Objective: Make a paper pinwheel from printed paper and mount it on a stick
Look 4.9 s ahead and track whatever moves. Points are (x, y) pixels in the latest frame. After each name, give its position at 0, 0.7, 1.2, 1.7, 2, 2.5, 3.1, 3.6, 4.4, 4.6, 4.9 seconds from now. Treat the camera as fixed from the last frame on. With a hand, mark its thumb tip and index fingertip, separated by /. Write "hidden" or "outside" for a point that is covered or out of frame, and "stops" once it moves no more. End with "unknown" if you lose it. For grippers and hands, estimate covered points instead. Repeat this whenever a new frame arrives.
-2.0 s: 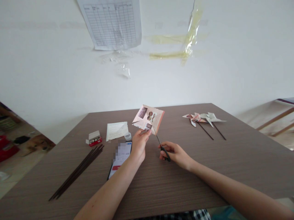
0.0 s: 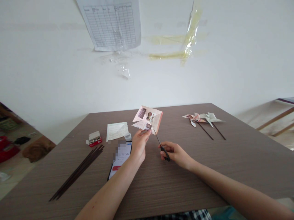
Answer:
printed paper square: (148, 120) (148, 122) (149, 120) (150, 121) (150, 121) (150, 121) (150, 121) (152, 123) stops

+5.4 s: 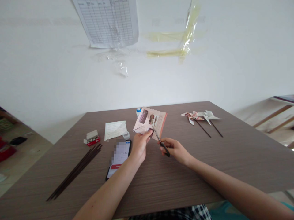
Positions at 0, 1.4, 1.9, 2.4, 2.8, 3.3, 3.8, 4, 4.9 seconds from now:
printed paper square: (151, 123) (154, 130) (160, 135) (158, 134) (161, 126) (160, 130) (159, 126) (158, 126) (145, 119)
black-handled scissors: (161, 142) (174, 128) (170, 132) (169, 135) (173, 130) (170, 133) (170, 133) (169, 133) (160, 145)
left hand: (156, 131)/(150, 129) (155, 133)/(153, 130) (160, 136)/(158, 136) (156, 133)/(153, 135) (161, 136)/(158, 137) (159, 136)/(159, 137) (161, 139)/(161, 140) (160, 138)/(159, 140) (152, 130)/(150, 131)
right hand: (155, 149)/(156, 145) (170, 132)/(170, 127) (168, 137)/(167, 132) (165, 139)/(165, 134) (166, 133)/(169, 129) (163, 137)/(166, 132) (163, 135)/(166, 131) (163, 136)/(165, 132) (155, 149)/(152, 148)

